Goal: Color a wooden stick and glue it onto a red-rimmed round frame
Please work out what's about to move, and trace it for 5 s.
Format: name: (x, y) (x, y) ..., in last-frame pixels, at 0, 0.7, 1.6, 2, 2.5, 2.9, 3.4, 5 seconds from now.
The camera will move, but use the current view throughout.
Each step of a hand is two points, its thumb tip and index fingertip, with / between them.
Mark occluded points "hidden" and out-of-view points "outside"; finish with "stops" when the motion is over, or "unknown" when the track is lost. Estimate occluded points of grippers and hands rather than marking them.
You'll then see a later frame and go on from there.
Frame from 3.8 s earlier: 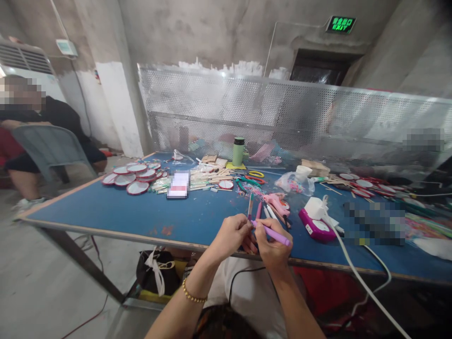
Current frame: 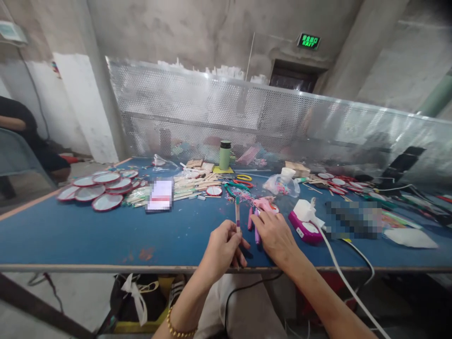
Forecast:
colored wooden stick: (238, 218) (242, 218) (231, 218) (230, 218) stops
pink glue gun: (266, 204) (266, 204) (266, 204) (266, 204) (263, 204) (263, 205) (266, 202) (279, 201)
left hand: (248, 231)/(240, 235) (252, 232)/(243, 235) (230, 227)/(230, 226) (230, 227)/(229, 225) (222, 225)/(223, 224) (224, 242)/(224, 240) (243, 267)/(231, 238) (242, 234)/(249, 206)
right hand: (261, 224)/(252, 220) (258, 241)/(250, 239) (269, 245)/(260, 243) (292, 260)/(284, 255) (264, 204)/(270, 205) (262, 205)/(271, 207) (266, 204)/(271, 205) (279, 204)/(276, 198)

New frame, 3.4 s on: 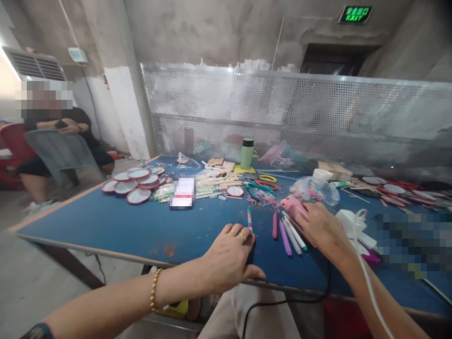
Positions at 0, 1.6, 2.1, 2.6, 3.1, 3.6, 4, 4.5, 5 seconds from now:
pink glue gun: (295, 207) (316, 209) (341, 204) (326, 205) (296, 229) (287, 230) stops
red-rimmed round frame: hidden (270, 223) (300, 206) (300, 214) stops
left hand: (267, 280)/(253, 243) (266, 241)/(273, 210) (296, 218)/(301, 199) (266, 213)/(264, 215) (272, 301)/(256, 242) (279, 309)/(257, 241) (276, 307)/(255, 240) stops
right hand: (295, 210)/(301, 211) (318, 214)/(311, 205) (344, 205)/(336, 196) (326, 211)/(307, 212) (295, 233)/(287, 245) (287, 235)/(284, 255) (285, 235)/(285, 255) (284, 235)/(285, 256) (285, 236)/(285, 260)

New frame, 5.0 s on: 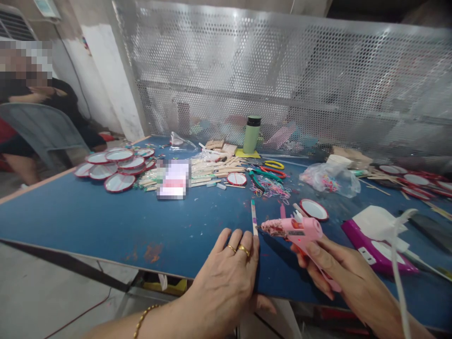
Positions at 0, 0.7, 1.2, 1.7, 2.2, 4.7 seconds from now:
pink glue gun: (304, 234) (306, 240) (306, 239) (309, 244) (319, 244) (319, 214)
left hand: (283, 318)/(260, 238) (284, 317)/(258, 242) (283, 313)/(257, 242) (279, 311)/(256, 247) (282, 311)/(255, 255) (250, 158)/(247, 163)
right hand: (303, 242)/(296, 265) (307, 249)/(301, 273) (305, 247)/(300, 271) (307, 252)/(305, 280) (320, 251)/(302, 267) (288, 263)/(302, 286)

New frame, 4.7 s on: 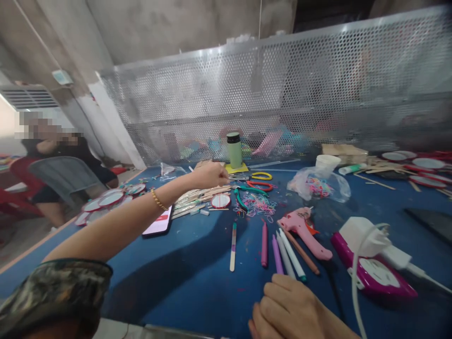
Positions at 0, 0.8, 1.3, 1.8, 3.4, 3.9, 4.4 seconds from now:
red-rimmed round frame: (220, 201) (220, 201) (223, 200) (224, 209) (237, 280) (231, 279) (232, 272)
left hand: (226, 182)/(226, 187) (216, 212)/(210, 206) (221, 211)/(218, 195) (224, 221)/(221, 200) (223, 297)/(236, 266) (226, 316)/(230, 271) (228, 305)/(231, 264)
right hand: (250, 305)/(264, 332) (259, 306)/(269, 325) (261, 290)/(269, 318) (261, 261)/(252, 264) (254, 289)/(241, 265) (237, 292)/(238, 261) (241, 288)/(241, 255)

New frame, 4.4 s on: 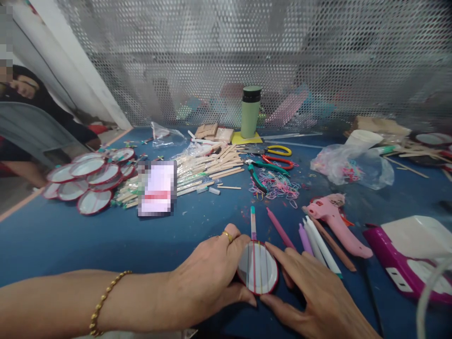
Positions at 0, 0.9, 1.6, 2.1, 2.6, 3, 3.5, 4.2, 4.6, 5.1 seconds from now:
left hand: (252, 304)/(251, 255) (251, 299)/(249, 255) (249, 300)/(249, 257) (250, 301)/(249, 258) (249, 295)/(249, 263) (250, 292)/(248, 261) (250, 292)/(249, 261) (251, 294)/(250, 262) stops

